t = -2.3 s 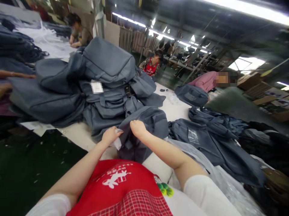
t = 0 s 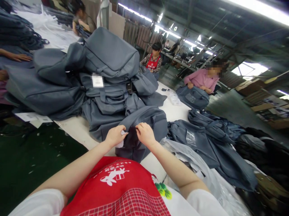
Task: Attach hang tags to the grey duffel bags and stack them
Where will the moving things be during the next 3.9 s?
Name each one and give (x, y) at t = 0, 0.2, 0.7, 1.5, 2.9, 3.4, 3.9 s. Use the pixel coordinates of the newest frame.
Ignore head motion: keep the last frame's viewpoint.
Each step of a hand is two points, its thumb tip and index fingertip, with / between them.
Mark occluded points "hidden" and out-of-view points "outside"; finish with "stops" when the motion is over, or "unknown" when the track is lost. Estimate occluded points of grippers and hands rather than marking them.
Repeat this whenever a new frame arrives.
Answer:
grey duffel bag: (142, 131) (144, 132) (146, 133) (153, 131) (176, 141) stops
left hand: (127, 134)/(125, 131) (128, 131)/(130, 126) (131, 129)/(131, 131) (124, 140)/(125, 139) unknown
right hand: (137, 130)/(136, 128) (137, 128)/(135, 122) (136, 129)/(131, 122) (136, 131)/(133, 123) (168, 179)/(167, 177) unknown

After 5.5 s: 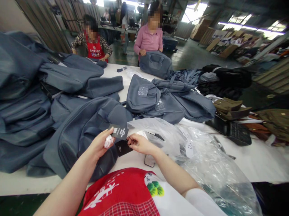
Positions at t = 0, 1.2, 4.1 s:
black and white hang tag set: (121, 139) (128, 161) (71, 159)
small crumpled white cloth: (109, 142) (114, 170) hidden
left hand: (115, 129)/(114, 133) (126, 161)/(128, 166) (68, 163)/(72, 153)
right hand: (132, 145)/(129, 144) (137, 139)/(131, 142) (64, 162)/(63, 164)

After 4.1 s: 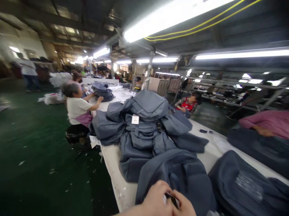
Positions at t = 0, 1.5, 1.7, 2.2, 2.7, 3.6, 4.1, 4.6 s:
black and white hang tag set: (172, 199) (163, 183) (163, 186) (167, 193) (170, 190) (169, 185) (170, 190) (158, 196)
small crumpled white cloth: hidden (161, 175) (161, 180) (161, 185) (162, 190) (164, 189) (160, 189) (155, 190)
left hand: (168, 200)/(173, 193) (167, 171)/(169, 175) (167, 173)/(170, 179) (168, 179)/(169, 181) (168, 188)/(169, 181) (170, 181)/(164, 183) (169, 179)/(170, 174) (164, 189)/(162, 188)
right hand: (168, 196)/(165, 196) (187, 173)/(183, 171) (189, 171)/(187, 171) (178, 174)/(178, 176) (184, 179)/(182, 177) (186, 179)/(184, 178) (178, 179)/(176, 177) (176, 176)/(174, 177)

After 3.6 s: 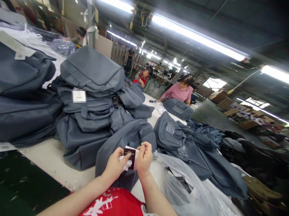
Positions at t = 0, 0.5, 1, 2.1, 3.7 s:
grey duffel bag: (126, 147) (126, 147) (126, 147) (126, 147) (133, 150)
black and white hang tag set: (130, 158) (131, 162) (119, 174) (127, 141) (122, 157)
small crumpled white cloth: (126, 163) (121, 166) (115, 171) (125, 134) (124, 148)
left hand: (130, 154)/(125, 158) (130, 153)/(130, 148) (125, 164)/(123, 164) (135, 132)/(134, 133) (136, 141)/(133, 143)
right hand: (144, 146)/(142, 145) (137, 149)/(135, 147) (135, 146)/(134, 148) (136, 140)/(134, 138) (141, 145)/(140, 151)

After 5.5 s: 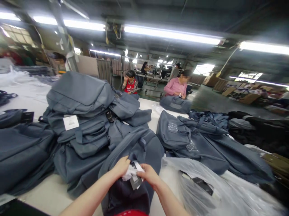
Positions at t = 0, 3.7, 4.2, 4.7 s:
grey duffel bag: (132, 165) (135, 104) stops
grey duffel bag: (173, 132) (173, 132) (170, 131) (165, 131)
black and white hang tag set: (136, 175) (140, 101) stops
right hand: (137, 174)/(137, 170) (170, 146)/(169, 146) unknown

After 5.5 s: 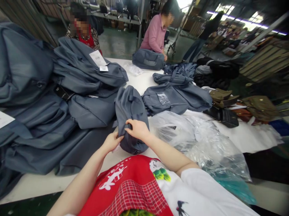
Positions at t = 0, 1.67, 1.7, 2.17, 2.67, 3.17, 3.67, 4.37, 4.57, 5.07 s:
grey duffel bag: (132, 119) (120, 115) stops
black and white hang tag set: hidden hidden hidden hidden (165, 124) (144, 135) (143, 135) (136, 142) (135, 142) (131, 137)
small crumpled white cloth: hidden (131, 149) (131, 148) (131, 146) (126, 149) (133, 143) (129, 148) (127, 144) (127, 141) (125, 134)

